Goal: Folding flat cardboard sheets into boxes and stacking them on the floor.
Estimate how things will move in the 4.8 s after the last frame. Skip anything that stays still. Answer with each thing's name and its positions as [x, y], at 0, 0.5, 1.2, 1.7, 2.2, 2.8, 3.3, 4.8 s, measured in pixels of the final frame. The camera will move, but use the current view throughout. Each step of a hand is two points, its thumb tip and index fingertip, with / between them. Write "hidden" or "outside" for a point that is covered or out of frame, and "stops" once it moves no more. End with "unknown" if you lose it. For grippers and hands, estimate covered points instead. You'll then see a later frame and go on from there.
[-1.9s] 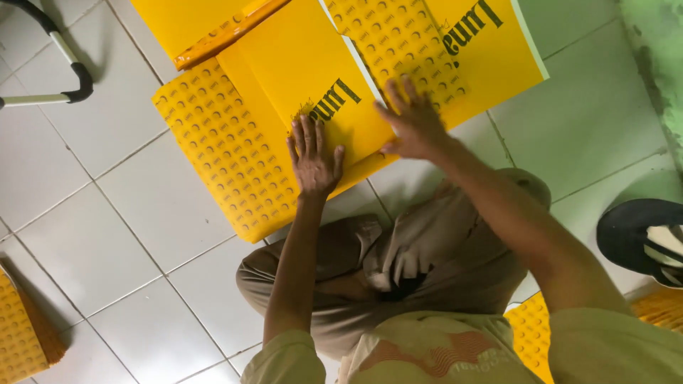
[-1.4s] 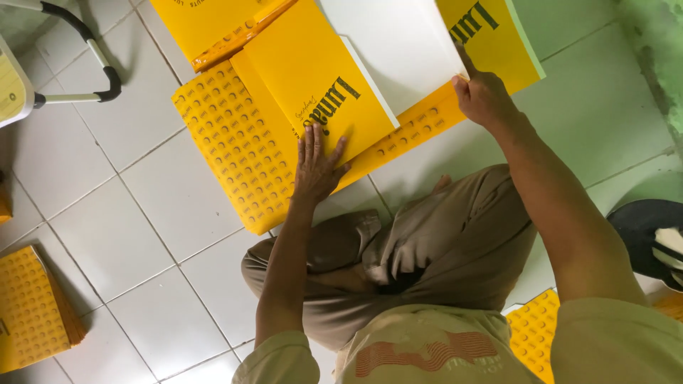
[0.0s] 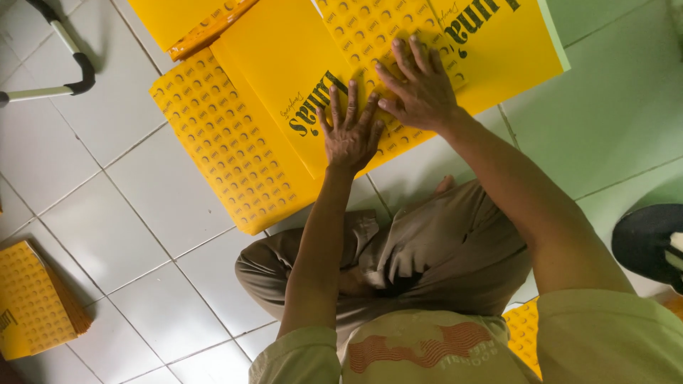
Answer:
yellow Luna's Doughnuts cardboard sheet: [336, 69] [344, 55] [331, 63] [324, 67] [409, 287] [357, 349] [281, 280] [272, 208]
left hand: [382, 124]/[373, 95] [389, 132]/[370, 95] [386, 133]/[366, 94] [380, 139]/[366, 109] [321, 302]/[325, 304] [284, 357]/[293, 358] [224, 354]/[247, 330] [291, 346]/[303, 348]
right hand: [380, 99]/[380, 63] [374, 108]/[369, 73] [434, 126]/[449, 72] [420, 103]/[430, 83] [431, 358]/[503, 366] [428, 341]/[445, 322] unknown

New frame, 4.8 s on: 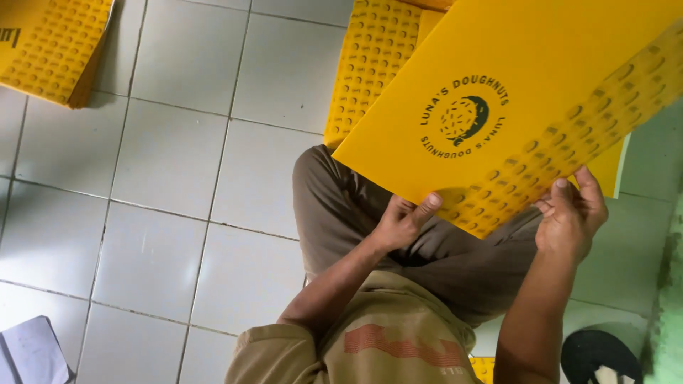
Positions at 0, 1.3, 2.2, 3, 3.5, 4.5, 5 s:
yellow Luna's Doughnuts cardboard sheet: [512, 101] [499, 131] [506, 96] [486, 78] outside outside outside
left hand: [435, 200]/[433, 213] [429, 162]/[425, 186] [447, 95]/[438, 86] [470, 35]/[468, 34] outside outside [409, 48]/[407, 51]
right hand: [563, 184]/[576, 165] [536, 183]/[581, 178] [569, 169]/[574, 137] [540, 106]/[540, 111] [636, 91]/[651, 93] [560, 88]/[576, 88] [543, 105]/[564, 93]

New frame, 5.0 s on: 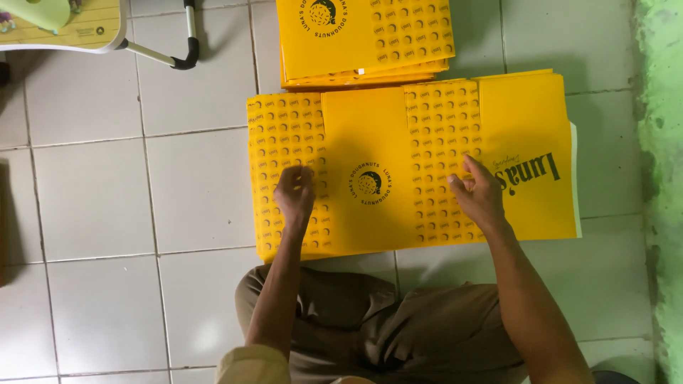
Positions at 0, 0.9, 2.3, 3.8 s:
yellow Luna's Doughnuts cardboard sheet: [366, 30] [372, 10] [371, 42] [371, 42]
yellow Luna's cardboard sheet with white back: [414, 169] [414, 169] [429, 176] [439, 171]
left hand: [305, 164]/[305, 165] [317, 76]/[306, 51] [309, 212]/[293, 213] [376, 244]/[374, 226]
right hand: [451, 176]/[467, 154] [429, 70]/[447, 45] [559, 228]/[587, 232] [602, 202]/[599, 210]

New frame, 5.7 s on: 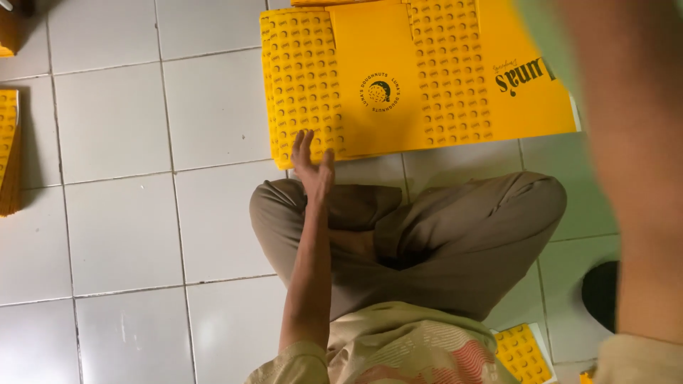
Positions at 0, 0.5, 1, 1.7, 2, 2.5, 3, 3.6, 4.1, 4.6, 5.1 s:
yellow Luna's cardboard sheet with white back: [422, 75] [444, 92] [417, 91] [426, 99] [417, 99] [419, 100] stops
left hand: [330, 150]/[311, 130] [292, 156]/[280, 152] [288, 147]/[279, 144] [316, 164]/[307, 144] [308, 156]/[310, 148] [321, 153]/[319, 146] [322, 150]/[319, 150] [322, 141]/[309, 137] [308, 146]/[295, 138] [306, 151]/[295, 142] [305, 152]/[301, 138]

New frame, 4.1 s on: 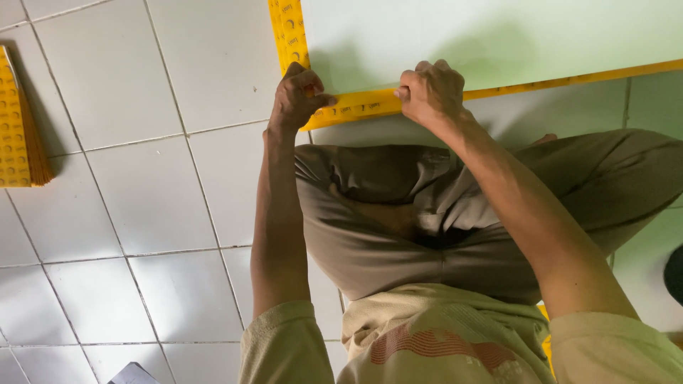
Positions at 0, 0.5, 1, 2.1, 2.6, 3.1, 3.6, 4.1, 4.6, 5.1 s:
yellow Luna's cardboard sheet with white back: [491, 34] [485, 41] [486, 39] [502, 42] [516, 26] [528, 4] outside outside outside outside
left hand: [335, 104]/[320, 96] [334, 111]/[320, 100] [332, 111]/[326, 95] [329, 107]/[324, 94] [336, 105]/[344, 101] [456, 115]/[440, 74] [396, 94]/[359, 76] [391, 75]/[325, 79] [388, 80]/[328, 85] [451, 64]/[374, 80]
right hand: [403, 88]/[411, 88] [349, 142]/[343, 110] [349, 145]/[357, 100] [390, 150]/[366, 99] [535, 117]/[538, 58] [505, 114]/[525, 50] [433, 125]/[428, 68] [437, 131]/[430, 77] [566, 104]/[575, 46] [485, 116]/[494, 56]

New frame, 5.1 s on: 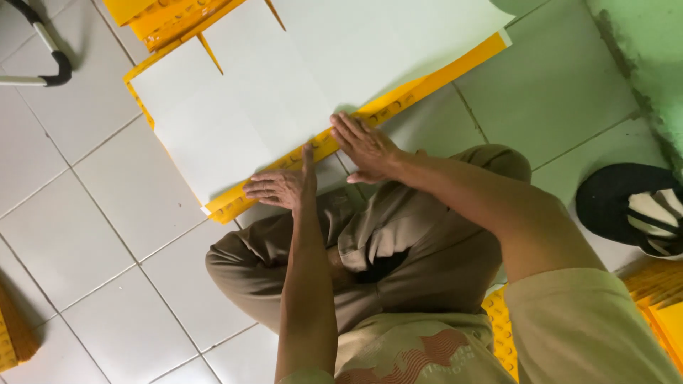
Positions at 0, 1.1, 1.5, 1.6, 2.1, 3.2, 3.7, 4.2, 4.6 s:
yellow Luna's cardboard sheet with white back: [309, 80] [317, 72] [323, 78] [321, 80] [320, 77] [317, 79] [316, 76] [329, 73] [317, 91]
left hand: [306, 145]/[253, 179] [305, 151]/[255, 180] [309, 155]/[258, 180] [308, 155]/[256, 181] [308, 154]/[257, 180] [326, 161]/[297, 144] [338, 158]/[326, 131] [350, 166]/[318, 141] [271, 183]/[237, 180]
right hand: [349, 177]/[337, 127] [336, 183]/[329, 128] [428, 118]/[451, 70] [441, 102]/[467, 58] [434, 82]/[471, 48] [375, 145]/[368, 114] [447, 73]/[478, 36] [448, 66]/[477, 29] [371, 112]/[381, 82]

